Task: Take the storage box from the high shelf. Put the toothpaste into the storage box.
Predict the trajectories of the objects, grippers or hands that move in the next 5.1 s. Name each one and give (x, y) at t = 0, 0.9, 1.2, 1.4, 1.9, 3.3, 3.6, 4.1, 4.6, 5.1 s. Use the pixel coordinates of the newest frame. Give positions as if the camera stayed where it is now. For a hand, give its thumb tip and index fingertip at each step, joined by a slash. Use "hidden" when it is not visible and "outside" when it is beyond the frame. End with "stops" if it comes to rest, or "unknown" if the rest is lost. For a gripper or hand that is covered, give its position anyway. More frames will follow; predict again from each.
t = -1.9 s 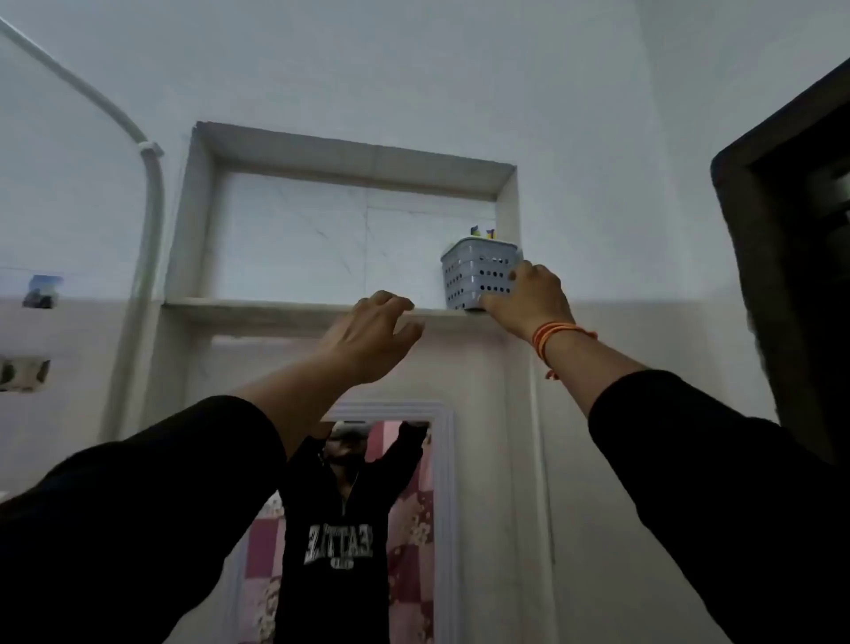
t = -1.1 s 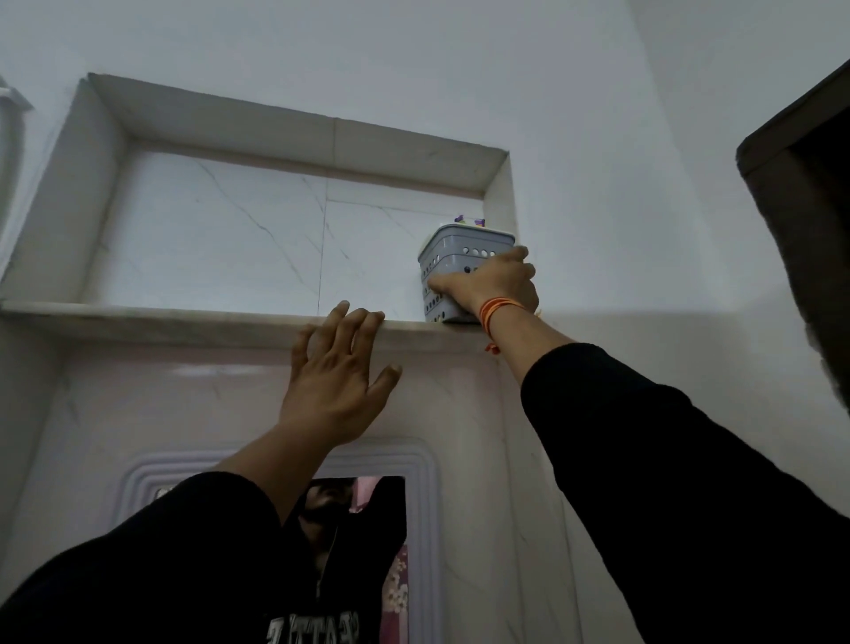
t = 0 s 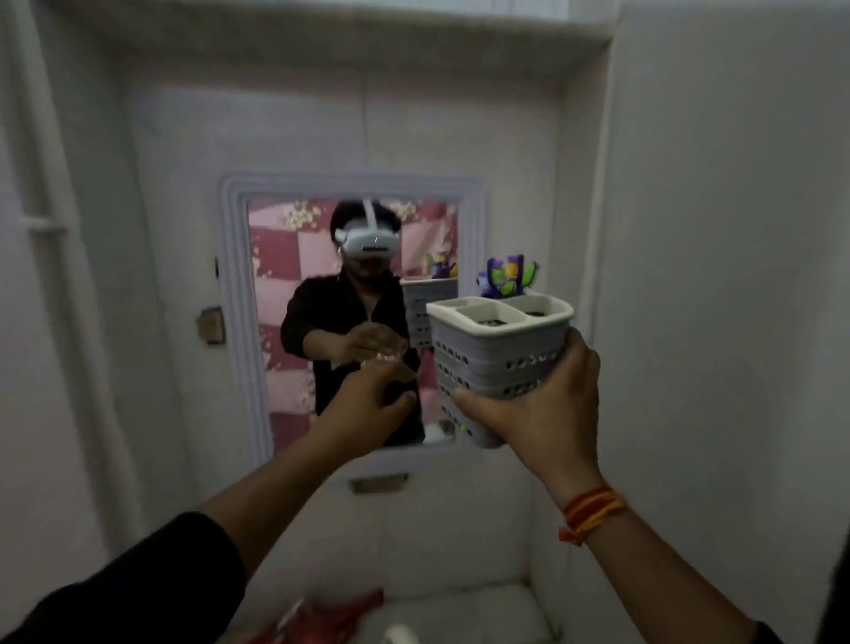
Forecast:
grey perforated storage box: (498, 365) outside outside outside outside outside outside outside outside outside
small red toothpaste tube: hidden hidden hidden hidden (466, 567) outside outside hidden hidden hidden
small red toothpaste tube: hidden (307, 607) (307, 607) (307, 607) (307, 607) (368, 608) (451, 574) outside stops
small red toothpaste tube: hidden hidden hidden hidden hidden (335, 637) (335, 637) (335, 637) (368, 613) (395, 594)
left hand: (412, 394)/(415, 379) outside outside outside (464, 546)/(468, 528) (378, 615)/(381, 585) (456, 580)/(453, 551) outside (349, 634)/(352, 615) (408, 584)/(410, 562)
right hand: (455, 399)/(548, 323) outside outside outside outside outside outside outside outside outside

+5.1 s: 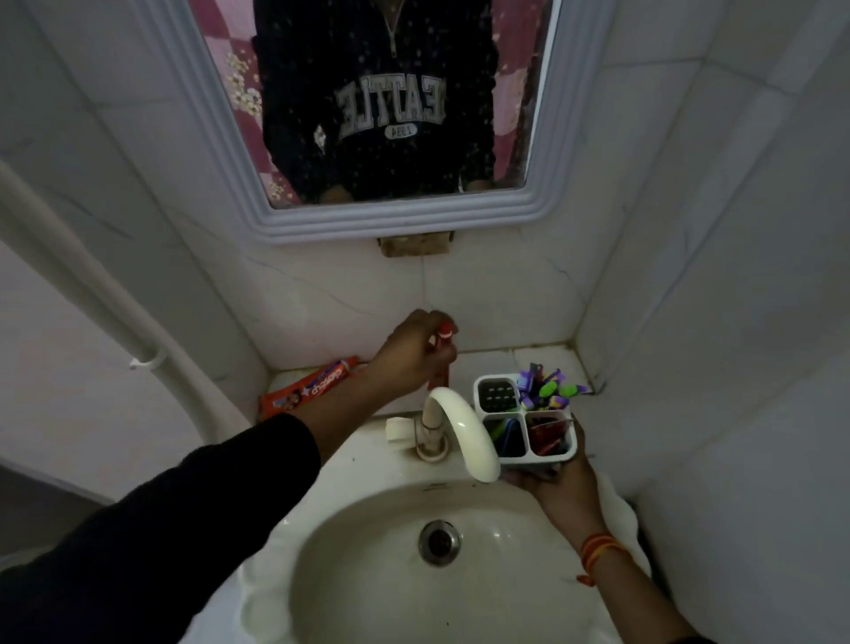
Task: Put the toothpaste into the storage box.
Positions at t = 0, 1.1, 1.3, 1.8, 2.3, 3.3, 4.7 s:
small red toothpaste tube: (441, 359) (548, 435) stops
small red toothpaste tube: (417, 355) (417, 355) (413, 356) (423, 402) (448, 397) (518, 380) (509, 440)
left hand: (453, 348)/(455, 327) (408, 361)/(402, 353) (388, 382)/(393, 359) (430, 383)/(437, 347) (450, 406)/(449, 404) (529, 400)/(531, 377) (371, 379)/(373, 375)
right hand: (531, 455)/(537, 412) (506, 451)/(545, 402) (516, 453)/(547, 408) (514, 457)/(537, 412) (536, 429)/(540, 412) (505, 475)/(539, 417) (505, 489)/(528, 428)

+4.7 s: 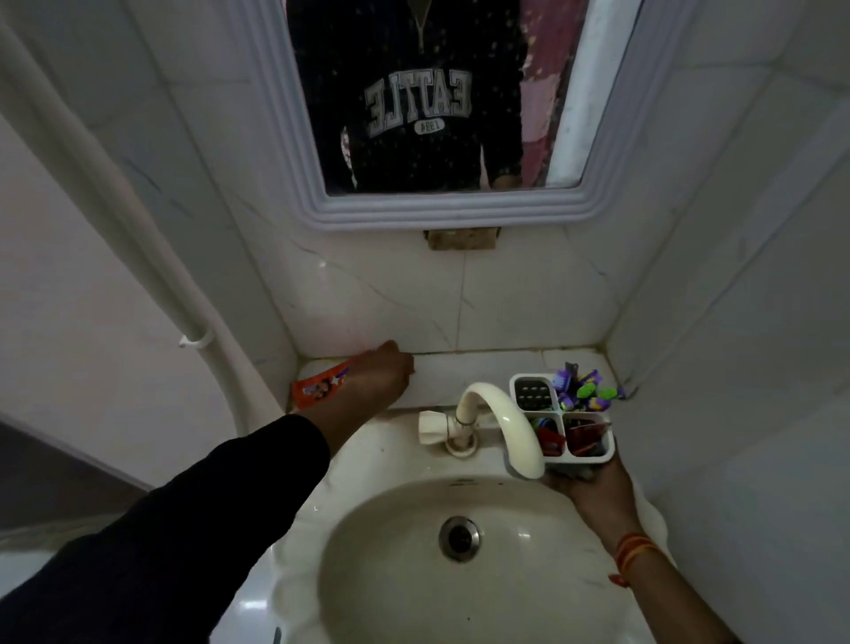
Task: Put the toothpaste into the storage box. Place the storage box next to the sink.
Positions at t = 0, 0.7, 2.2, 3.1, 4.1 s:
grey perforated storage box: (563, 426) (567, 439) (556, 428) (555, 429) (587, 351)
large red Closeup toothpaste tube: (323, 384) (323, 384) (523, 333) (537, 385) (537, 385)
left hand: (404, 371)/(404, 368) (557, 389)/(555, 381) (518, 315)/(529, 292) (545, 334)/(515, 372) (564, 289)/(551, 310)
right hand: (538, 487)/(562, 428) (531, 483)/(578, 421) (537, 480)/(565, 425) (550, 475)/(570, 428) (594, 386)/(614, 349)

